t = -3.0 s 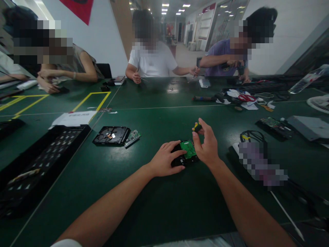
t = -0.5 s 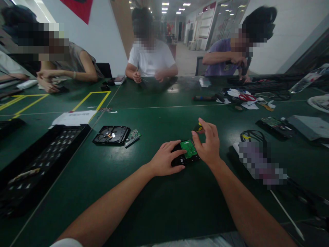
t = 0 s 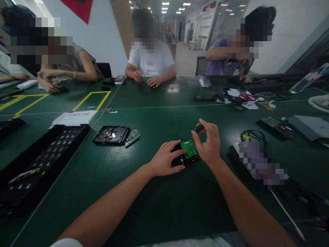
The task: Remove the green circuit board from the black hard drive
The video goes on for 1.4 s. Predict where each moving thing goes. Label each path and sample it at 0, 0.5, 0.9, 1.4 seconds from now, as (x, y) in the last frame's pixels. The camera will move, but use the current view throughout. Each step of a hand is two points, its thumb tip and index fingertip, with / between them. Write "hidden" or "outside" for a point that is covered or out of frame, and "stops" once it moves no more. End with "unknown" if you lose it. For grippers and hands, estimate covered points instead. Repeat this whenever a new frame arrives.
yellow and black screwdriver: (198, 129) (198, 128) (203, 127) (212, 129)
right hand: (196, 132)/(200, 119) (198, 132)/(200, 118) (200, 132)/(207, 118) (212, 127)/(222, 119)

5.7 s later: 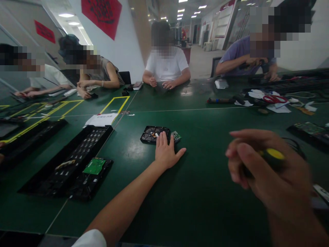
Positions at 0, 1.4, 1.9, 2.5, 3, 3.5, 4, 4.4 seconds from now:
yellow and black screwdriver: hidden (216, 161) (213, 158) (219, 155) (223, 156) (226, 155) (223, 157) (217, 159)
bare black hard drive: (155, 135) (167, 134) (166, 135) (173, 136) (188, 143) (192, 141) (181, 141) (180, 140)
small green circuit board with chips: (176, 137) (191, 144) (197, 146) (207, 138) (218, 135) (223, 135) (212, 134) (204, 141)
left hand: (185, 149)/(173, 135) (189, 152)/(191, 152) (184, 146)/(181, 138) (191, 153)/(181, 137) (209, 166)/(197, 144) (209, 161)/(201, 143) (187, 157)/(180, 140) (172, 141)/(172, 145)

